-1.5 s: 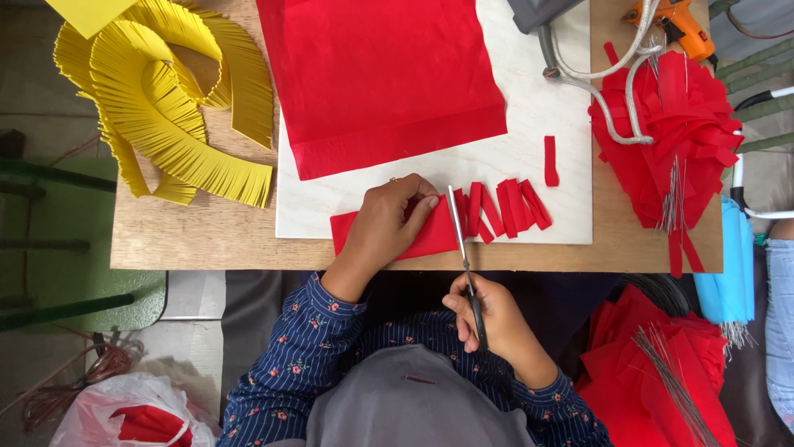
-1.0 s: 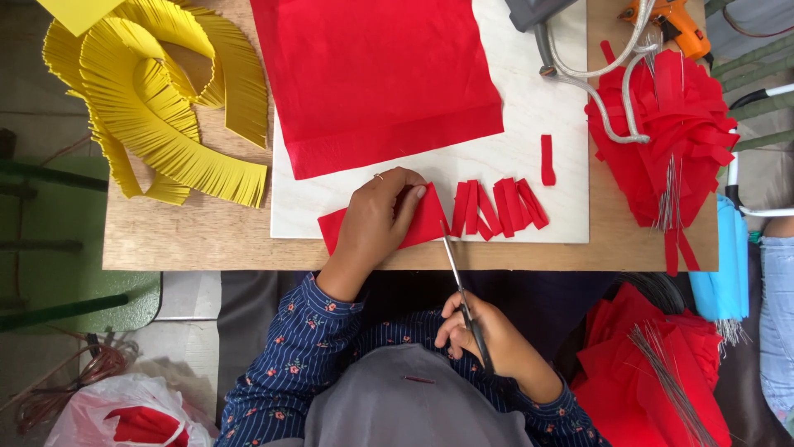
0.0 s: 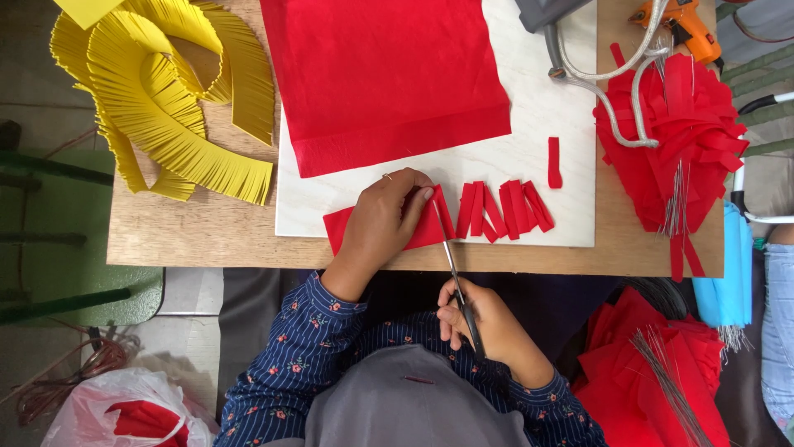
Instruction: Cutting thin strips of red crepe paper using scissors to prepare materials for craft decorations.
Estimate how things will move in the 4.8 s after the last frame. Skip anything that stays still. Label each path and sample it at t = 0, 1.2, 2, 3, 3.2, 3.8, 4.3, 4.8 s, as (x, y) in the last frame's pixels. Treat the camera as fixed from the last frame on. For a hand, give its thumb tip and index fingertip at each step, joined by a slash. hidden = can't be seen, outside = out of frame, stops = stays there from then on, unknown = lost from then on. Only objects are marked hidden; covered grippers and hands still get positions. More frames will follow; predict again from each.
folded red crepe paper band: (413, 225) (415, 231) (412, 231) (409, 240) (409, 241) (409, 230) stops
left hand: (428, 191)/(430, 189) (423, 203)/(422, 199) (422, 206)/(423, 199) (424, 213)/(425, 204) (423, 213)/(424, 204) (418, 199)/(417, 194) stops
right hand: (437, 308)/(444, 310) (440, 306)/(447, 309) (437, 300)/(444, 304) (436, 297)/(434, 301) (435, 295)/(434, 301) (446, 332)/(453, 323) (430, 316)/(438, 310) (430, 314)/(437, 311)

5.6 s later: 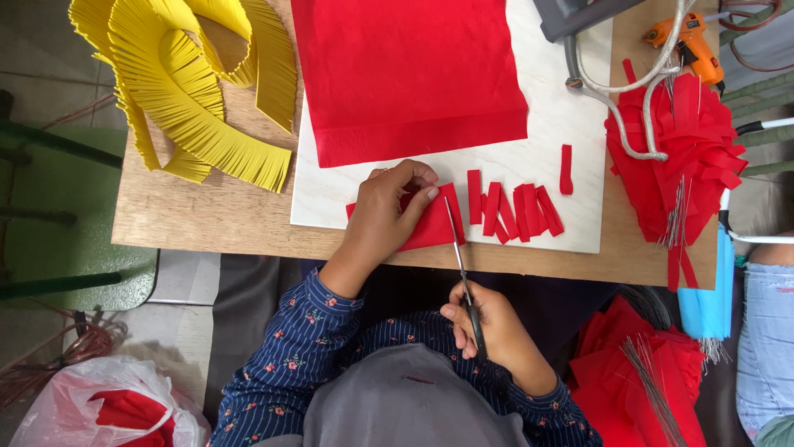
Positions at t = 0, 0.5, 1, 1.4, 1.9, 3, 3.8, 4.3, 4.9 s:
black-handled scissors: (463, 273) (473, 273) (473, 263) (480, 260) (491, 259) (467, 275) (474, 271) (483, 266) (497, 255)
folded red crepe paper band: (424, 225) (433, 225) (434, 237) (443, 235) (445, 220) (439, 231) (448, 237) (461, 231) (470, 223)
left hand: (434, 189)/(435, 182) (442, 196)/(439, 197) (447, 211)/(446, 207) (457, 207)/(456, 205) (453, 192)/(453, 188) (444, 200)/(437, 198) (456, 205)/(453, 205) (474, 198)/(473, 198) (481, 190)/(478, 188)
right hand: (441, 307)/(453, 313) (451, 310)/(458, 311) (454, 303)/(455, 300) (455, 296)/(462, 301) (465, 302)/(463, 292) (447, 317)/(458, 314) (453, 313)/(464, 311) (460, 303)/(471, 305) (474, 294)/(476, 289)

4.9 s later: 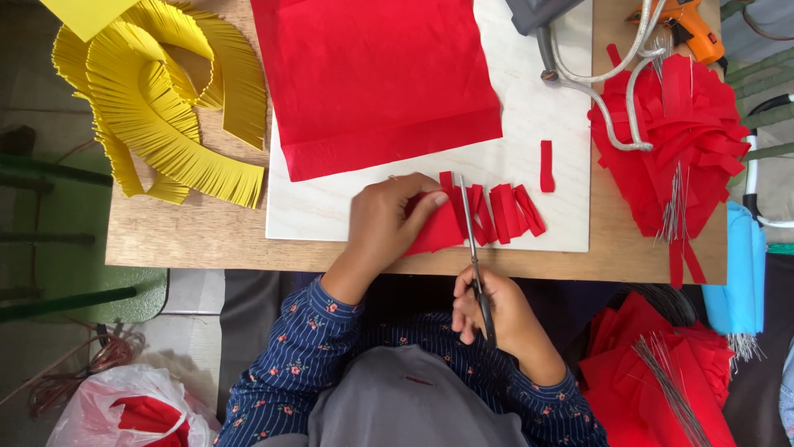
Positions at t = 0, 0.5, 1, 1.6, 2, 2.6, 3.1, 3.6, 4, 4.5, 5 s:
black-handled scissors: (475, 260) (454, 284) (450, 292) (450, 291) (451, 290) (455, 285) (457, 283) (459, 280) (460, 279) (467, 272) (531, 244)
folded red crepe paper band: (434, 230) (393, 220) (412, 247) (417, 249) (417, 249) (411, 247) (415, 244) (415, 241) (417, 251) (428, 248) (436, 273)
left hand: (442, 196)/(442, 194) (392, 186)/(391, 184) (415, 212)/(415, 209) (422, 215)/(423, 210) (424, 214)/(423, 205) (416, 212)/(407, 215) (420, 212)/(414, 211) (424, 209)/(416, 208) (432, 218)/(426, 215) (444, 215)/(439, 213) (457, 241)/(453, 235)
right hand: (452, 300)/(456, 294) (441, 348)/(441, 299) (428, 348)/(432, 301) (426, 347)/(436, 311) (427, 340)/(437, 311) (433, 326)/(442, 316) (432, 324)/(445, 320) (437, 322)/(453, 320) (438, 325)/(447, 317) (445, 311)/(454, 313) (469, 282)/(486, 234)

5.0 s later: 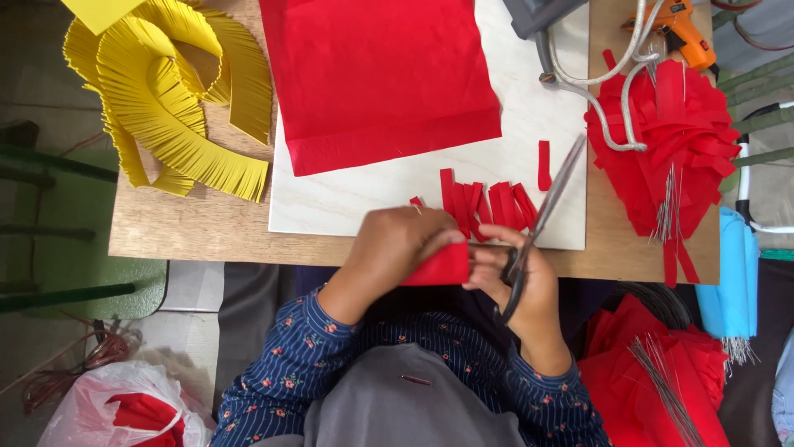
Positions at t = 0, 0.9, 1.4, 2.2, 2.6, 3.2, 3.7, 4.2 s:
black-handled scissors: (531, 238) (556, 227) (557, 227) (452, 287) (454, 283) (456, 280) (454, 275) (459, 271)
folded red crepe paper band: (438, 264) (450, 240) (447, 240) (411, 235) (412, 233) (412, 226) (410, 226) (419, 237)
left hand: (459, 234)/(455, 228) (436, 264)/(448, 251) (438, 262)/(443, 227) (406, 254)/(408, 223) (409, 252)/(409, 220) (411, 247)/(408, 209) (410, 246)/(407, 209) (421, 257)/(420, 219)
right hand: (470, 275)/(487, 229) (474, 239)/(505, 199) (475, 239)/(505, 202) (434, 345)/(422, 276) (429, 332)/(422, 290) (433, 320)/(438, 314) (430, 316)/(438, 314) (439, 308)/(440, 308)

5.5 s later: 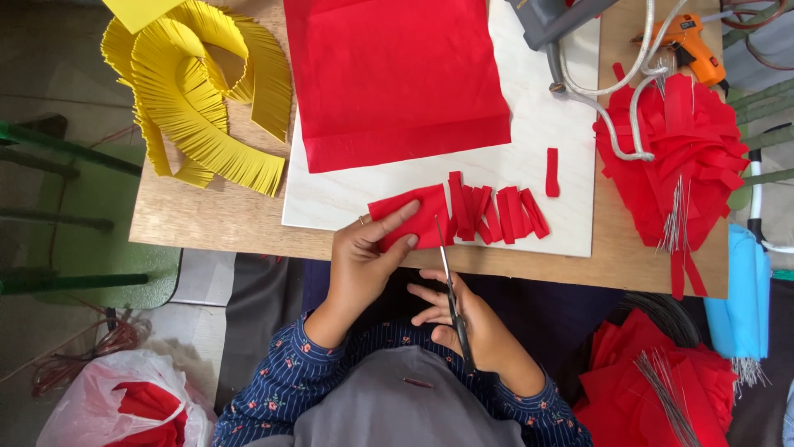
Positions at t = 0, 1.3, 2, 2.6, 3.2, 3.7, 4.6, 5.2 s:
black-handled scissors: (452, 293) (457, 279) (455, 280) (459, 282) (456, 267) (459, 257) (437, 279) (441, 275)
folded red crepe paper band: (412, 220) (422, 225) (424, 228) (430, 247) (428, 233) (413, 207) (402, 219) (403, 218)
left hand: (416, 238)/(412, 204) (426, 245)/(423, 207) (428, 246)/(425, 210) (433, 264)/(433, 230) (431, 250)/(432, 216) (427, 228)/(420, 187) (417, 240)/(408, 198) (420, 241)/(410, 196)
right hand: (434, 337)/(424, 274) (435, 317)/(436, 306) (433, 320)/(443, 319) (446, 320)/(434, 309) (434, 302)/(437, 301) (439, 292)/(432, 280) (419, 318)/(407, 270) (425, 315)/(408, 287)

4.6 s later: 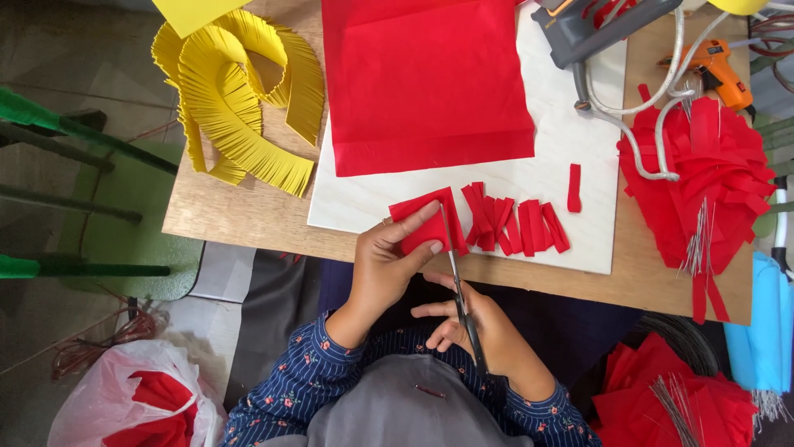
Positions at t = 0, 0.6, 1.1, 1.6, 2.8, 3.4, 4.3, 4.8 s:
black-handled scissors: (458, 287) (462, 282) (465, 280) (468, 278) (473, 267) (479, 272) (463, 281) (471, 282)
folded red crepe paper band: (428, 225) (430, 224) (434, 223) (437, 222) (451, 228) (423, 205) (435, 220) (446, 223)
left hand: (442, 247)/(435, 205) (445, 248)/(438, 203) (447, 247)/(438, 193) (454, 246)/(443, 191) (467, 250)/(461, 198) (437, 223)/(430, 173) (454, 247)/(447, 188) (464, 248)/(456, 185)
right hand: (440, 323)/(428, 276) (446, 321)/(428, 293) (441, 321)/(436, 306) (449, 319)/(441, 303) (449, 303)/(452, 302) (461, 313)/(447, 292) (444, 323)/(434, 304) (447, 321)/(448, 314)

